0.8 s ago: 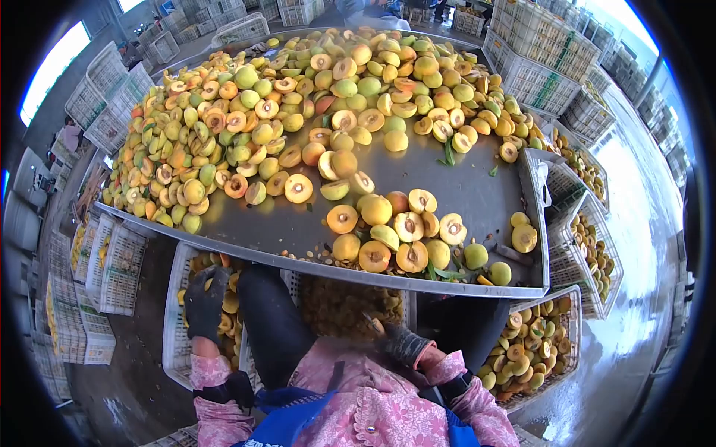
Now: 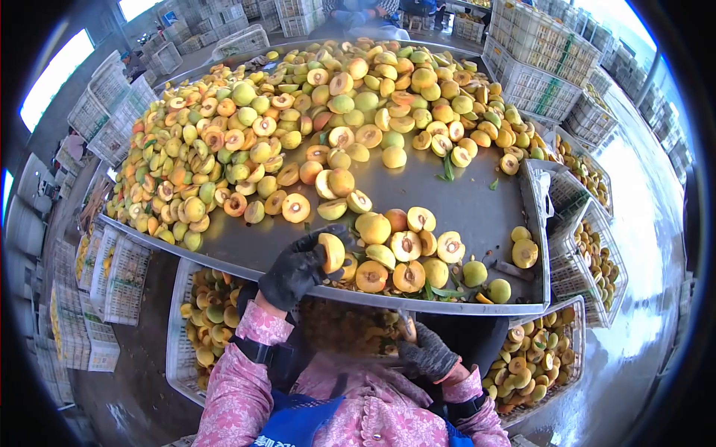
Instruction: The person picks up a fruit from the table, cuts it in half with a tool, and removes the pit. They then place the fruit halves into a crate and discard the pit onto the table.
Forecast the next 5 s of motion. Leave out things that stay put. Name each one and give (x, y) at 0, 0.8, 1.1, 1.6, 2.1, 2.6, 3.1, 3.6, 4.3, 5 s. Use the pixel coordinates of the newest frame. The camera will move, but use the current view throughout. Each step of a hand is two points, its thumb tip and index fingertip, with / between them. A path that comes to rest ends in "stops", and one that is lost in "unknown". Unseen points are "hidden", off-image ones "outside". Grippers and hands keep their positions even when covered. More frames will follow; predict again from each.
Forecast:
wooden-handled pitting knife: (407, 326) (426, 303) (409, 314) (387, 321) (379, 326) (379, 339) (373, 346) (379, 349) (396, 337) (376, 326)
yellow peach half: (331, 253) (402, 306) (374, 307) (377, 309) (378, 313) (377, 322) (377, 325) hidden hidden hidden
yellow peach half: (347, 267) (347, 267) (347, 267) (347, 267) (347, 267) (347, 267) (347, 267) (347, 267) (332, 265) (362, 314)
left hand: (325, 245)/(341, 232) (405, 316)/(403, 278) (384, 303)/(391, 280) (381, 300)/(387, 282) (386, 316)/(388, 295) (376, 305)/(383, 298) (374, 312)/(380, 302) (220, 294)/(206, 283) (346, 280)/(353, 248) (357, 304)/(370, 287)
right hand: (397, 345)/(393, 331) (404, 315)/(396, 296) (393, 338)/(396, 315) (386, 345)/(378, 311) (377, 349)/(372, 318) (374, 360)/(372, 348) (373, 377)/(361, 360) (374, 364)/(377, 348) (391, 353)/(392, 343) (366, 346)/(361, 322)

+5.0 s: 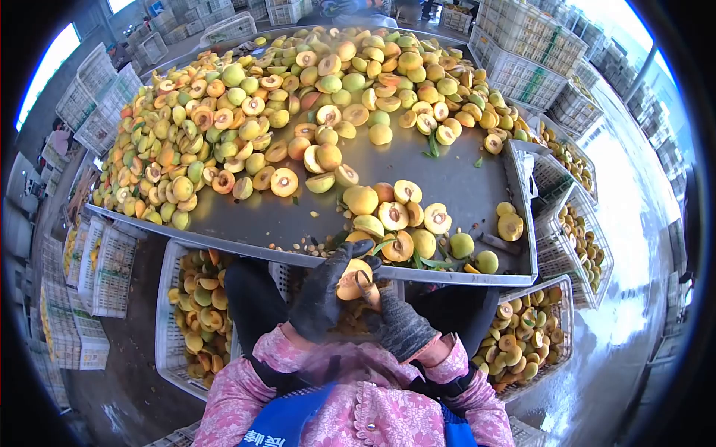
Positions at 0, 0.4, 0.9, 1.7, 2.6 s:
wooden-handled pitting knife: (368, 291) (364, 288) (356, 301) (368, 321) (375, 312)
yellow peach half: (354, 279) (356, 277) (353, 283) (232, 290) (291, 206)
left hand: (349, 268)/(360, 252) (356, 266)/(367, 253) (363, 279)/(368, 269) (226, 278)/(239, 266) (292, 208)/(289, 188)
right hand: (359, 312)/(353, 288) (351, 300)/(350, 281) (347, 316)/(345, 308) (365, 333)/(366, 323) (373, 324)/(376, 315)

